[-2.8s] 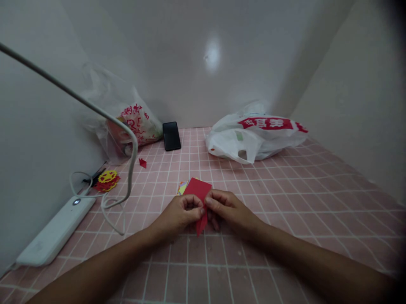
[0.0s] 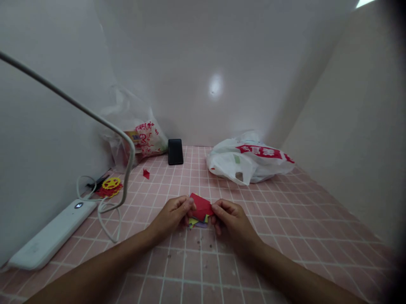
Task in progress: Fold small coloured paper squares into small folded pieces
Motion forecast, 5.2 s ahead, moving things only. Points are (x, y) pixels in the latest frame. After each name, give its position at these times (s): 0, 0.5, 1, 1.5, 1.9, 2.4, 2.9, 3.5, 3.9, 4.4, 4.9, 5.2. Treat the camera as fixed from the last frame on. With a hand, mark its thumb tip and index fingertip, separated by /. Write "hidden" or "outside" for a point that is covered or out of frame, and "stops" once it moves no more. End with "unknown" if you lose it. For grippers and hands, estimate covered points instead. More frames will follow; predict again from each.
left hand: (195, 200)/(193, 211) (201, 211)/(195, 221) (190, 196)/(193, 208) (196, 204)/(194, 210) (196, 206)/(195, 201) (201, 212)/(199, 215) (206, 218)/(200, 212) (205, 218)/(198, 206) (202, 215)/(199, 206) (201, 215)/(203, 208) stops
right hand: (210, 204)/(214, 215) (207, 208)/(210, 221) (205, 213)/(209, 222) (201, 217)/(207, 226) (205, 212)/(210, 223) (202, 214)/(205, 217) (203, 215)/(204, 210) (203, 216)/(203, 218) (204, 216)/(200, 223) (203, 218)/(201, 225) stops

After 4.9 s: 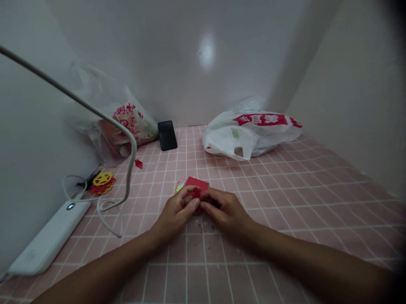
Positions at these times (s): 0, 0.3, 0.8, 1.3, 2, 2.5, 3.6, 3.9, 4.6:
folded red paper piece: (197, 198) (198, 198) (197, 199) (198, 202) (199, 209) (198, 208) (200, 200) stops
left hand: (201, 199)/(201, 192) (200, 199)/(203, 193) (199, 199)/(203, 198) (198, 202)/(199, 195) (199, 198)/(196, 207) (197, 194)/(196, 205) (199, 197)/(197, 196) (201, 198)/(201, 196) (198, 196)/(204, 195)
right hand: (201, 203)/(198, 207) (201, 203)/(198, 208) (200, 204)/(199, 208) (204, 202)/(203, 208) (200, 204)/(205, 211) (200, 203)/(205, 210) (201, 198)/(205, 202) stops

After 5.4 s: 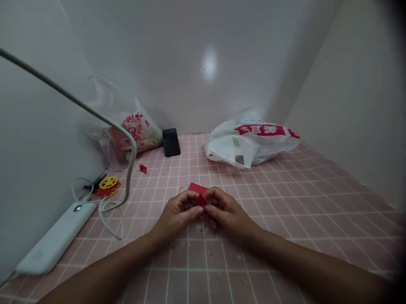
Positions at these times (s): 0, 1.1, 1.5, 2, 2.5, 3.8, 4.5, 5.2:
left hand: (204, 209)/(202, 204) (202, 209)/(201, 201) (200, 209)/(197, 207) (200, 207)/(200, 210) (202, 208)/(203, 210) (203, 204)/(198, 211) stops
right hand: (202, 206)/(205, 205) (205, 207)/(202, 208) (204, 207)/(201, 208) (205, 210)/(203, 204) (206, 206)/(207, 209) (204, 201)/(208, 212) (203, 203)/(206, 214) (204, 202)/(201, 217)

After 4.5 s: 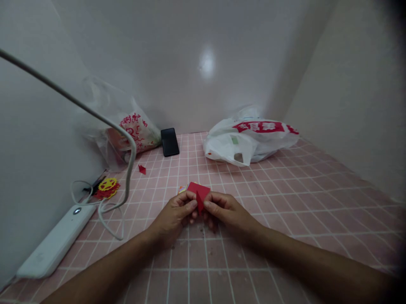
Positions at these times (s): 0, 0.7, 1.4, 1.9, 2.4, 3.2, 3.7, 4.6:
left hand: (201, 200)/(196, 204) (201, 202)/(197, 205) (200, 203)/(197, 202) (200, 204)/(195, 204) (195, 203)/(196, 201) (198, 207)/(199, 207) stops
right hand: (202, 203)/(205, 213) (203, 201)/(201, 216) (200, 212)/(203, 212) (205, 210)/(199, 212) (205, 212)/(196, 205) (207, 208)/(201, 209) (208, 206)/(201, 210) (206, 210)/(200, 211)

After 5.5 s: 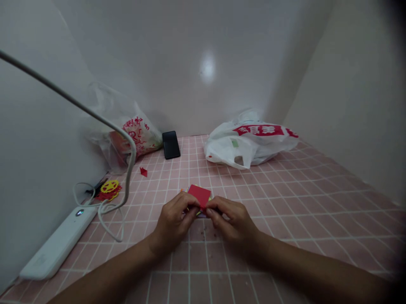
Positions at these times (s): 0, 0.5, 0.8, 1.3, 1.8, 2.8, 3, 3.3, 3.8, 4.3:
right hand: (210, 211)/(204, 215) (208, 211)/(206, 218) (210, 210)/(207, 217) (211, 209)/(207, 214) (210, 208)/(206, 213) (209, 211)/(205, 215) (209, 212)/(204, 218) (209, 211)/(204, 215) (208, 202)/(213, 206) (205, 207)/(209, 208)

